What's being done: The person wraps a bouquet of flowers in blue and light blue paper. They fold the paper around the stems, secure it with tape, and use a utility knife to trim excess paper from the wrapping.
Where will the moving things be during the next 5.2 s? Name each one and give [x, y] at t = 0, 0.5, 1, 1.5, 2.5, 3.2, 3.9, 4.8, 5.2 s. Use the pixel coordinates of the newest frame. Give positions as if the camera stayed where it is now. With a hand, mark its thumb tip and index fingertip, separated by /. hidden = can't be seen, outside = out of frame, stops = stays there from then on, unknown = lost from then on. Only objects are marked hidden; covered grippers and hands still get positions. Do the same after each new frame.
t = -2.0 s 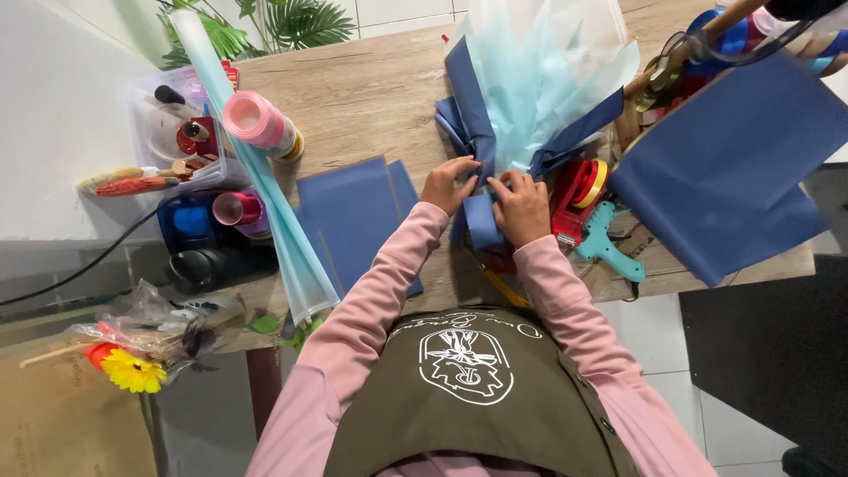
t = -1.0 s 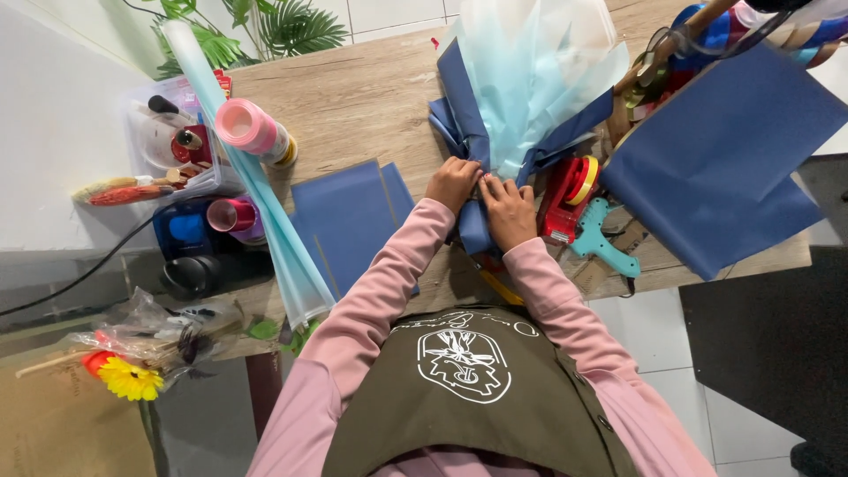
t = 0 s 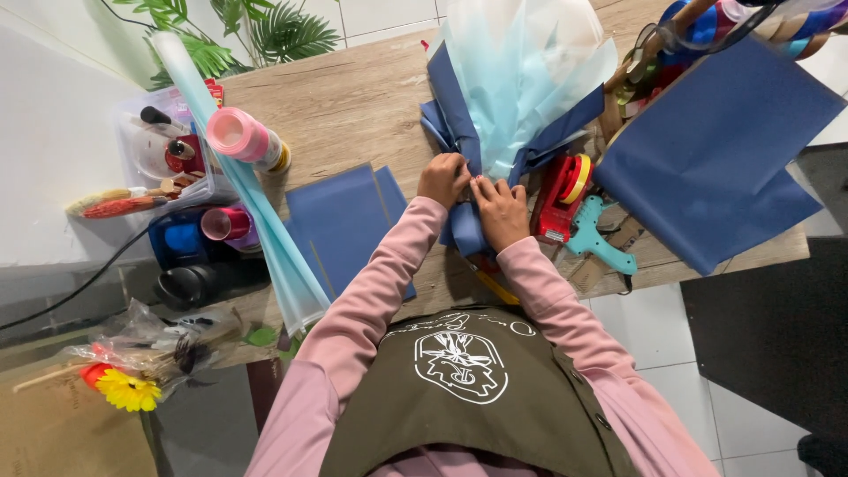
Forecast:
left hand: [466, 167]/[462, 166] [459, 163]/[460, 159] [450, 166]/[468, 160] [460, 163]/[459, 158] [473, 173]/[462, 152] [470, 170]/[459, 150] [447, 170]/[454, 144] [459, 178]/[466, 141] [447, 173]/[466, 143]
right hand: [482, 199]/[468, 179] [493, 199]/[478, 172] [559, 174]/[549, 168] [474, 246]/[471, 243] [493, 202]/[508, 159] [474, 209]/[478, 168] [476, 223]/[460, 162] [462, 224]/[468, 164] [460, 223]/[468, 162]

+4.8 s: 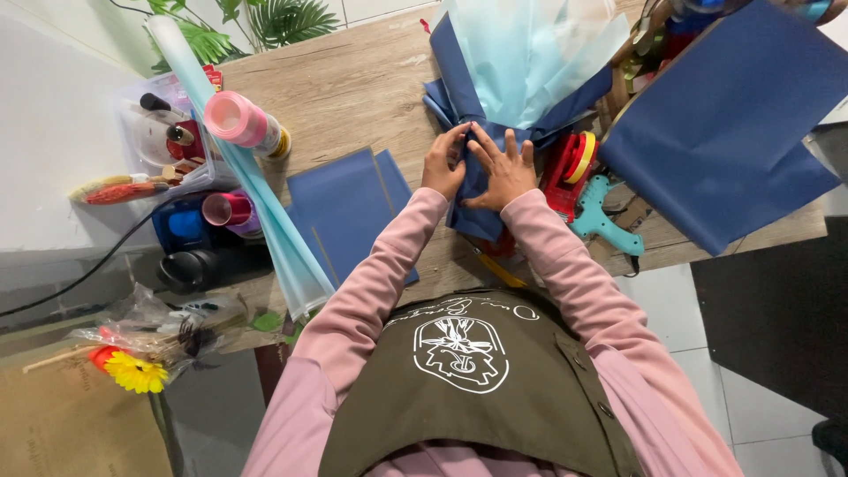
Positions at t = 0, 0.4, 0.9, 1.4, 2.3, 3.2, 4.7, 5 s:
left hand: [462, 162]/[469, 123] [450, 158]/[469, 125] [470, 169]/[460, 132] [499, 191]/[483, 140] [498, 205]/[508, 155] [494, 209]/[509, 154] [510, 204]/[516, 151] [516, 194]/[513, 152]
right hand: [466, 209]/[471, 147] [463, 208]/[471, 145] [469, 204]/[481, 147] [515, 182]/[514, 147] [517, 177]/[526, 146] [516, 163]/[522, 165] [526, 157]/[526, 155] [518, 163]/[519, 151]

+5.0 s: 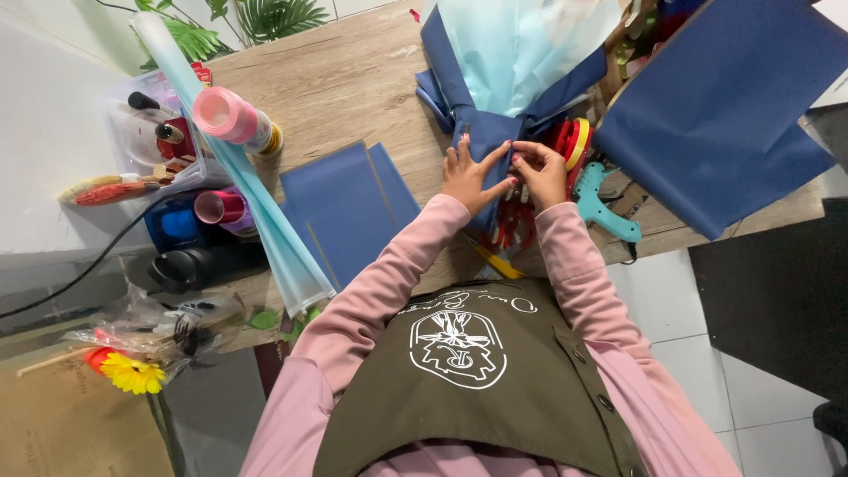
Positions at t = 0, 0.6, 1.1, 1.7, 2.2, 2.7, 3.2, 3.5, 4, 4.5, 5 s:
left hand: [512, 185]/[508, 142] [504, 195]/[505, 146] [496, 194]/[507, 143] [472, 210]/[484, 139] [468, 210]/[475, 138] [481, 193]/[480, 141] [501, 206]/[504, 156] stops
right hand: [513, 153]/[514, 142] [504, 163]/[513, 141] [500, 170]/[511, 135] [498, 169]/[510, 135] [497, 168]/[510, 135] [496, 169]/[508, 135] [499, 173]/[510, 133] [583, 171]/[588, 170] [560, 202]/[559, 205] [564, 219]/[560, 219] [508, 151]/[513, 90]

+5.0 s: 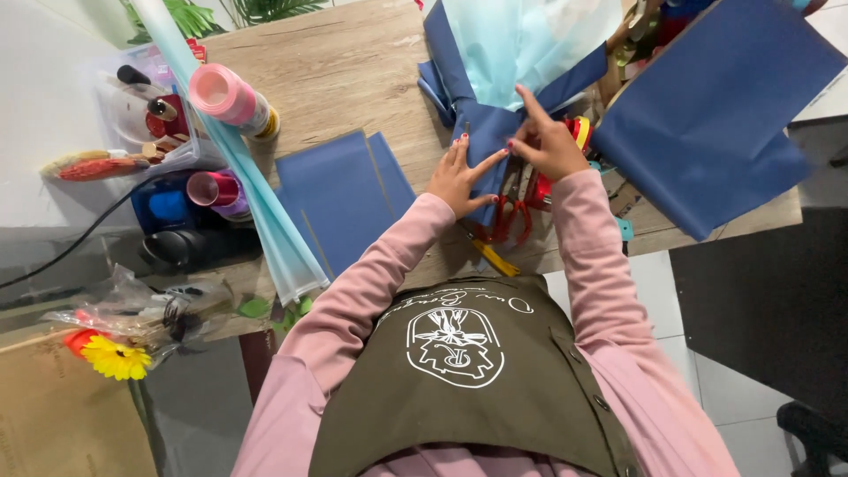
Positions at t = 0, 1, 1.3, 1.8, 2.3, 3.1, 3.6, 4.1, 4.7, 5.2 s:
left hand: [497, 198]/[504, 152] [501, 200]/[503, 152] [500, 200]/[503, 152] [501, 203]/[506, 152] [497, 193]/[506, 151] [497, 204]/[507, 151] [497, 206]/[506, 150] [497, 206]/[507, 151] [497, 211]/[501, 147] [465, 175]/[469, 133]
right hand: [510, 144]/[518, 84] [485, 105]/[516, 50] [475, 104]/[507, 75] [560, 126]/[574, 131] [556, 186]/[562, 187] [526, 230]/[527, 226] [497, 173]/[525, 159] [500, 175]/[520, 162] [533, 178]/[550, 179] [560, 185]/[563, 188]

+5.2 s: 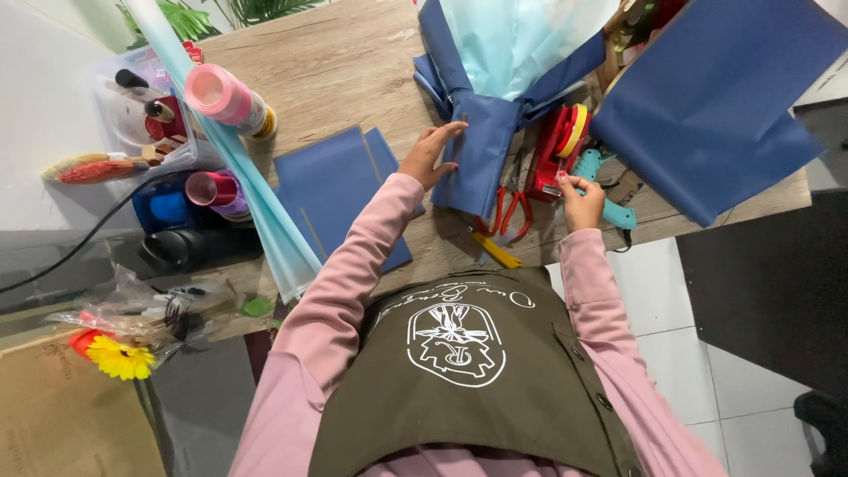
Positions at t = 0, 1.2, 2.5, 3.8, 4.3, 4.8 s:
left hand: [461, 166]/[465, 123] [454, 169]/[461, 118] [452, 182]/[460, 119] [463, 187]/[461, 150] [459, 174]/[455, 141] [464, 161]/[453, 124]
right hand: [559, 174]/[563, 177] [455, 151]/[469, 150] [449, 170]/[452, 154] [498, 181]/[502, 158] [477, 182]/[508, 158] [484, 159]/[492, 162]

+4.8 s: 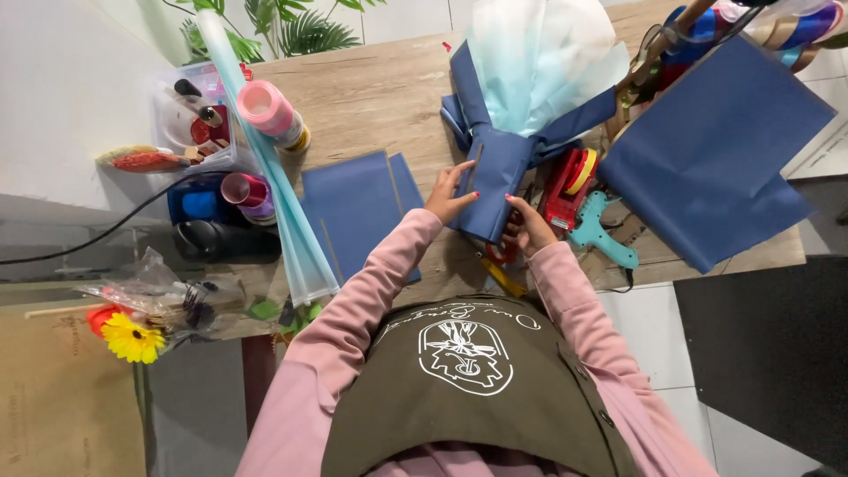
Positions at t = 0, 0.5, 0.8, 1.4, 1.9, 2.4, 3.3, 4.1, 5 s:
bouquet wrapped in navy and light blue paper: [518, 119] [508, 112] [469, 103] [444, 146] [447, 153] [446, 154] [444, 146] stops
left hand: [481, 194]/[473, 161] [493, 200]/[470, 156] [485, 176]/[449, 147] [422, 220]/[437, 186] [445, 194]/[412, 185] [442, 189]/[417, 187] [443, 175]/[398, 166] [463, 217]/[451, 178] [463, 217]/[452, 176]
right hand: [501, 191]/[507, 198] [480, 203]/[518, 176] [461, 232]/[500, 173] [474, 222]/[470, 193] [458, 191]/[467, 197] [449, 176]/[473, 181] [442, 171]/[474, 175] [446, 174]/[468, 175] [531, 217]/[525, 209]

